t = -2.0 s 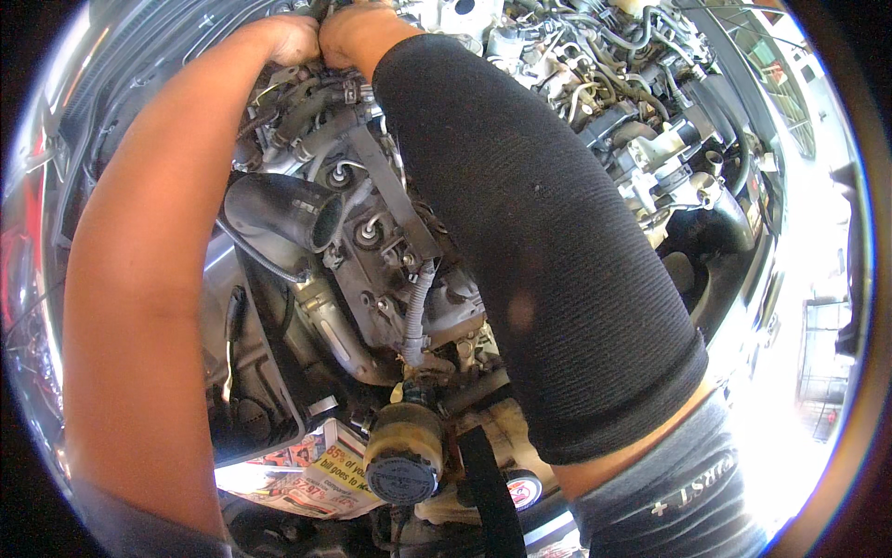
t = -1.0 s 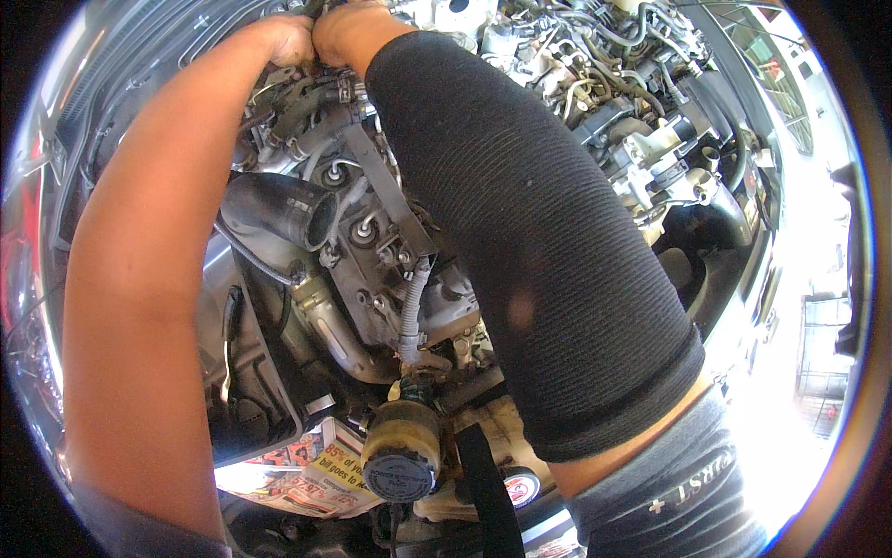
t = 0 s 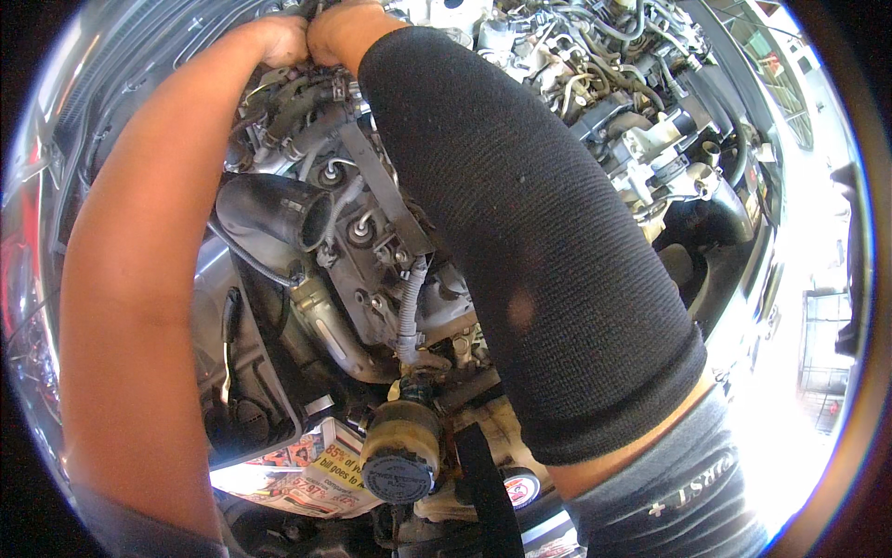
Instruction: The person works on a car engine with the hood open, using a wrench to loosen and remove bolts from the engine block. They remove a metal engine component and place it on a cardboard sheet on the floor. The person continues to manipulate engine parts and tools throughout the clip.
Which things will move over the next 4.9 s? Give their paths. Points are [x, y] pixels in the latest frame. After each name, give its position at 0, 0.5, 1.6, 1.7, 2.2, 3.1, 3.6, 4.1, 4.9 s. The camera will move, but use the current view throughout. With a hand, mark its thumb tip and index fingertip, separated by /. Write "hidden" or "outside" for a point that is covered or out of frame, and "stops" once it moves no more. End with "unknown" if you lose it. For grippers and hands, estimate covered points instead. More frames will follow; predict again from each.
chrome extension bar with socket: hidden hidden hidden hidden [305, 9] [359, 127] stops
left hand: [297, 68]/[301, 51] [294, 59]/[294, 52] [276, 64]/[280, 59] [269, 66]/[271, 59] [281, 19]/[271, 4] outside/[353, 20] outside/[342, 10] outside/[337, 9] unknown
right hand: [324, 52]/[318, 27] [322, 48]/[319, 25] [322, 47]/[321, 29] [318, 46]/[319, 27] [295, 24]/[318, 10] [375, 155]/[395, 153] [378, 152]/[396, 152] [375, 155]/[395, 153] [377, 160]/[393, 157]

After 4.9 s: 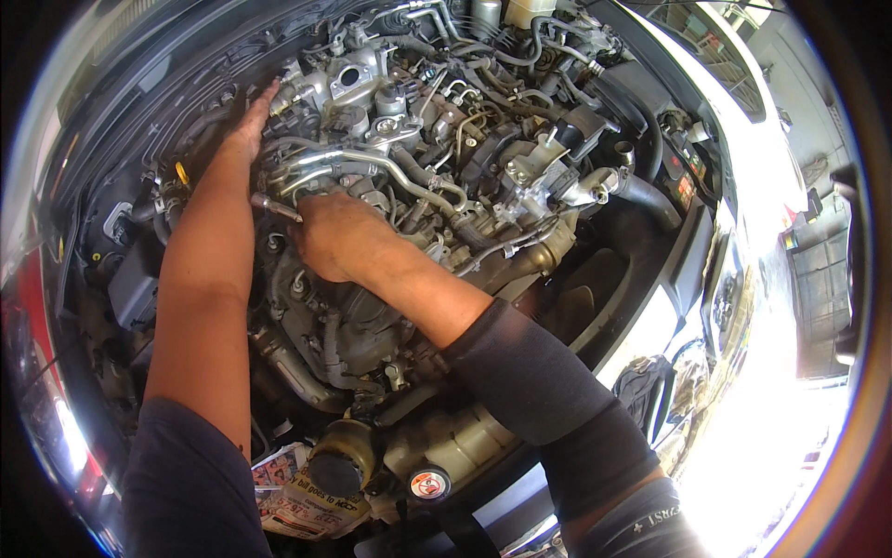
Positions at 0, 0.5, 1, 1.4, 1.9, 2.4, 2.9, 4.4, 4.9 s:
right hand: [298, 232]/[314, 226] [297, 232]/[313, 226] [295, 234]/[313, 227] [298, 237]/[313, 230] [302, 241]/[314, 233] [304, 243]/[315, 234] [305, 242]/[314, 234] [324, 255]/[314, 236] [318, 255]/[309, 236]

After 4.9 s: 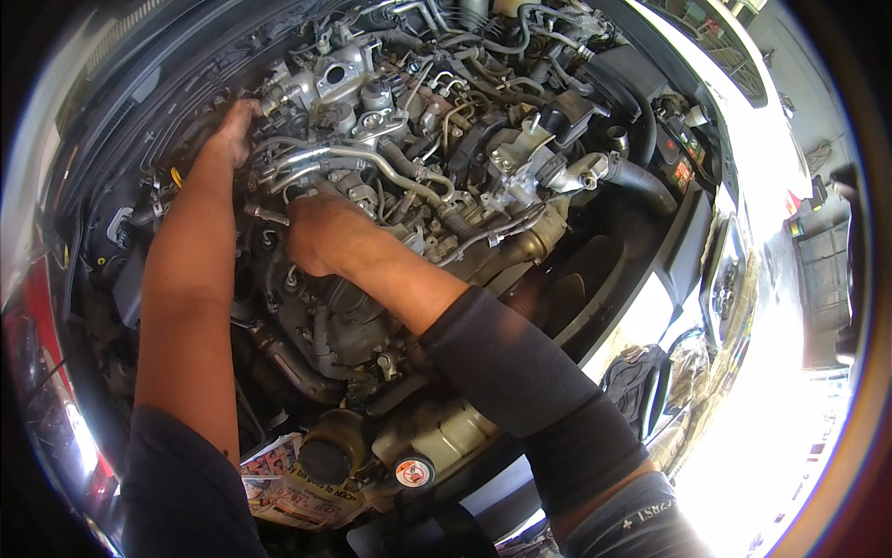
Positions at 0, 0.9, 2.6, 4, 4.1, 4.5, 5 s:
chrome extension bar with socket: [270, 216] [266, 215] [669, 445] hidden hidden outside outside
left hand: [265, 99]/[267, 106] [251, 118]/[254, 128] outside/[552, 545] outside outside outside outside
right hand: [310, 249]/[301, 231] [304, 242]/[306, 237] [657, 465]/[653, 451] [553, 506]/[542, 491] outside/[501, 552] outside outside

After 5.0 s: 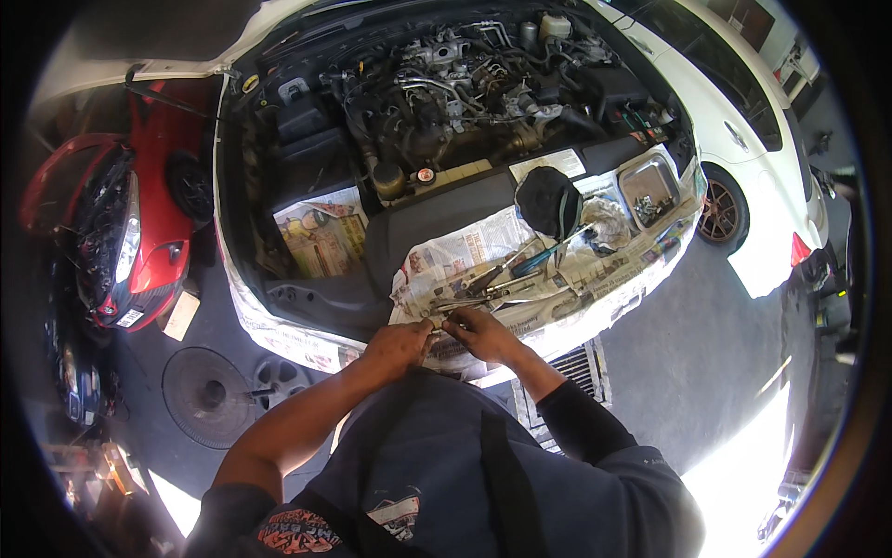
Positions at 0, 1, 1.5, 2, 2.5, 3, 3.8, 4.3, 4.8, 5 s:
ratchet wrench with black handle: [318, 176] [318, 176] [318, 176] [319, 181] [314, 134] [349, 159] [375, 216] [341, 208] [436, 311] [444, 317]
chrome extension bar with socket: [440, 322] [530, 276] [524, 286] [524, 285] [478, 232] [386, 232] [392, 296] [396, 280] [394, 234] [394, 219]
left hand: [432, 341]/[424, 333] [486, 288]/[489, 270] [324, 194]/[312, 195] [309, 207]/[307, 206] [308, 175]/[313, 171] [358, 204]/[363, 204] [381, 251]/[384, 243] [364, 242]/[379, 241] [411, 310]/[404, 294] [413, 310]/[416, 287]
right hand: [446, 325]/[451, 324] [529, 274]/[536, 274] [523, 285]/[532, 286] [526, 289]/[531, 288] [476, 235]/[481, 231] [383, 229]/[387, 228] [393, 308]/[389, 272] [411, 262]/[410, 279] [402, 305]/[387, 293] [402, 291]/[392, 272]

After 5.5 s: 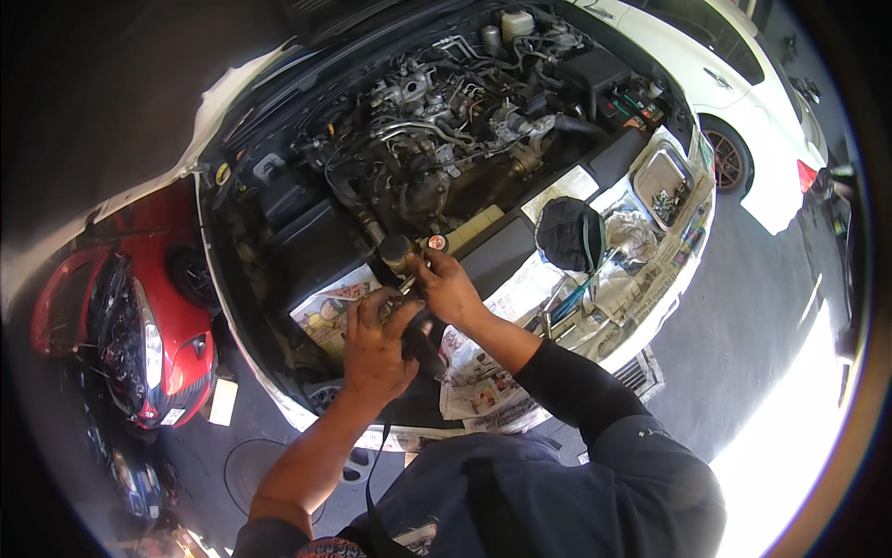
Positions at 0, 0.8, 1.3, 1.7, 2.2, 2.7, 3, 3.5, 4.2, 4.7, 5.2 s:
ratchet wrench with black handle: [417, 342] [359, 125] [364, 109] [358, 105] [348, 95] [346, 92] [353, 104] [344, 89] stops
chrome extension bar with socket: [410, 282] [367, 102] [373, 93] stops
left hand: [423, 330]/[419, 300] [366, 124]/[365, 119] [372, 109]/[368, 104] [367, 106]/[365, 104] [354, 89]/[358, 88] [347, 78]/[352, 80] [365, 98]/[361, 100] [355, 84]/[335, 76] [354, 75]/[341, 65] [359, 87]/[345, 87] [355, 88]/[353, 83]
right hand: [413, 250]/[416, 259] [529, 203]/[548, 190] stops

